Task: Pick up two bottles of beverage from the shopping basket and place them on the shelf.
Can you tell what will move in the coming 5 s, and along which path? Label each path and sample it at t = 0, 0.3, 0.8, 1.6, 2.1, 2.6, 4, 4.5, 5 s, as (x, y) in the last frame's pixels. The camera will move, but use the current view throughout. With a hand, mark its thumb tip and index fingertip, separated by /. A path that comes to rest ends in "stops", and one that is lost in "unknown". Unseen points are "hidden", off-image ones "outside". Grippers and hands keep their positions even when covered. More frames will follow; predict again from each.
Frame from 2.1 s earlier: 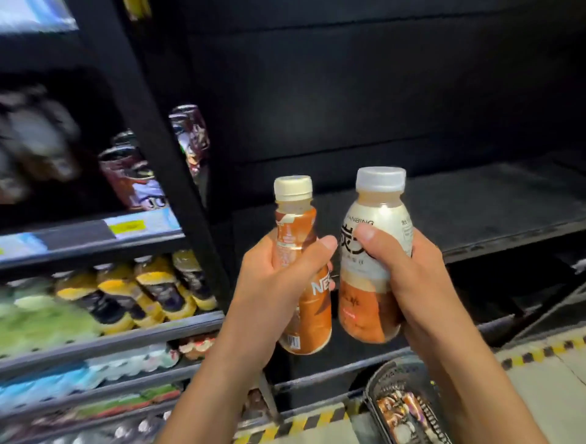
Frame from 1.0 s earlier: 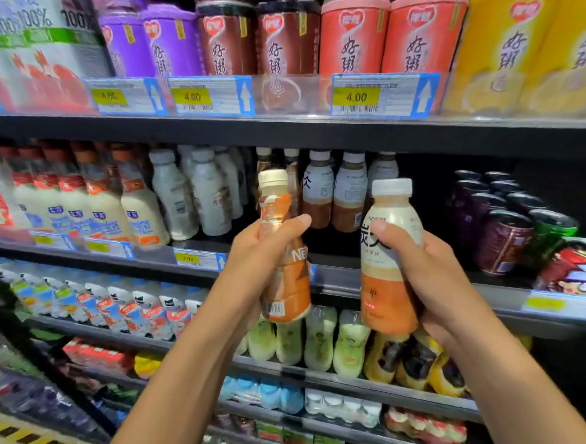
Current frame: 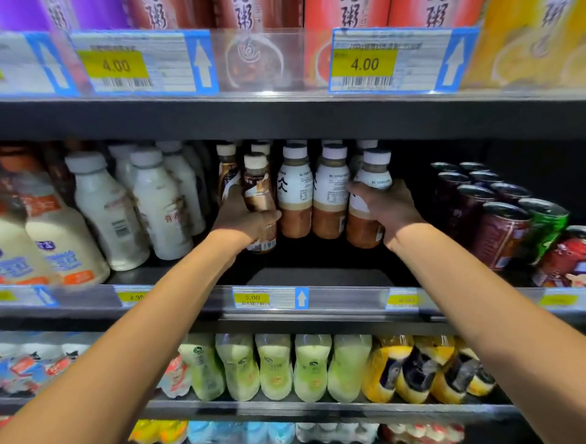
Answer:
white and orange Tanbing coffee bottle: (370, 200) (368, 195) (368, 193) (367, 192) (371, 186) stops
left hand: (280, 213)/(258, 190) (280, 210)/(256, 188) (281, 210)/(262, 193) (279, 211)/(264, 200) (310, 224)/(305, 242) outside outside outside outside
right hand: (342, 181)/(362, 182) (342, 168)/(365, 176) (348, 167)/(373, 177) (350, 175)/(390, 183) (390, 254)/(407, 288) outside outside outside outside

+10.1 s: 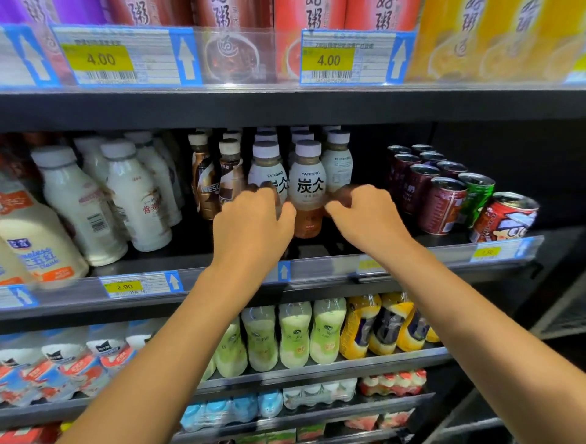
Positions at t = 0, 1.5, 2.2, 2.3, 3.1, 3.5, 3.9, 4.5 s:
left hand: (290, 193)/(267, 208) outside outside outside outside outside outside outside
right hand: (327, 197)/(339, 214) outside outside outside outside outside outside outside

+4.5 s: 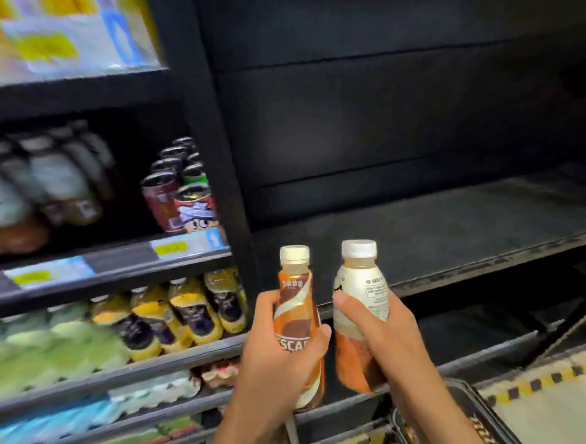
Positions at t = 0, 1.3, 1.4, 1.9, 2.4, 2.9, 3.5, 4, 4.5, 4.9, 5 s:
slim brown Nescafe coffee bottle: (297, 328) outside outside outside outside outside outside outside outside hidden hidden
white and orange Tanbing coffee bottle: (361, 316) outside outside (50, 201) (29, 203) (31, 201) (15, 202) (9, 202) (9, 202) hidden hidden
left hand: (328, 328)/(305, 302) outside outside outside outside outside outside outside outside outside outside
right hand: (335, 298)/(345, 293) outside outside outside/(43, 186) outside/(19, 195) outside/(27, 189) outside/(20, 188) outside outside outside outside

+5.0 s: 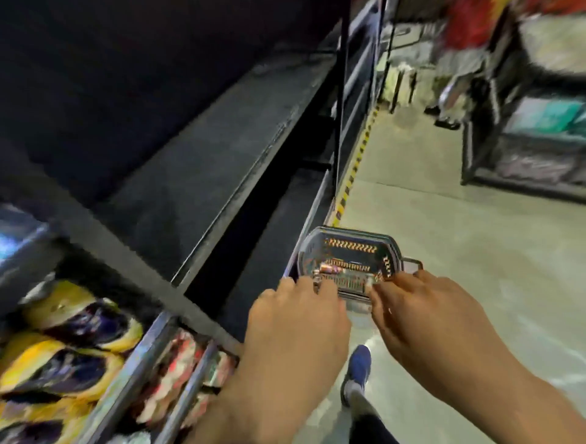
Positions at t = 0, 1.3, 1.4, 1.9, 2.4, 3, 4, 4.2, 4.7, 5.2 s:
slim brown Nescafe coffee bottle: hidden (319, 275) (317, 277) (324, 276) (349, 212) (324, 130) hidden hidden hidden hidden
white and orange Tanbing coffee bottle: hidden (369, 280) (370, 283) (367, 280) (375, 217) (363, 110) hidden hidden hidden hidden
left hand: (336, 321)/(319, 325) (328, 280)/(315, 280) (327, 282)/(314, 281) (333, 273)/(324, 280) (359, 210)/(351, 214) (340, 119)/(325, 126) unknown
right hand: (375, 292)/(386, 312) (364, 281)/(373, 282) (363, 282)/(373, 284) (360, 275)/(370, 280) (365, 212)/(372, 217) (346, 111)/(349, 111) unknown

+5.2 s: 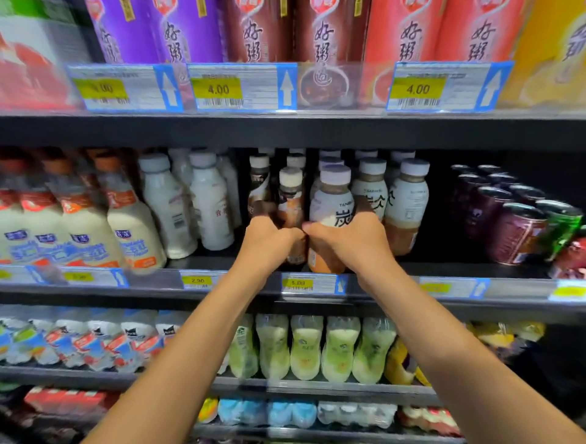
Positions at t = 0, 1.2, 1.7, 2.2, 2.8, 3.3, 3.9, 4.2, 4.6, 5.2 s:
left hand: (303, 232)/(292, 239) (293, 216)/(276, 218) (495, 381)/(463, 387) outside outside outside outside outside outside outside
right hand: (303, 222)/(328, 236) (310, 214)/(345, 229) (537, 395)/(565, 428) outside outside outside outside outside outside outside

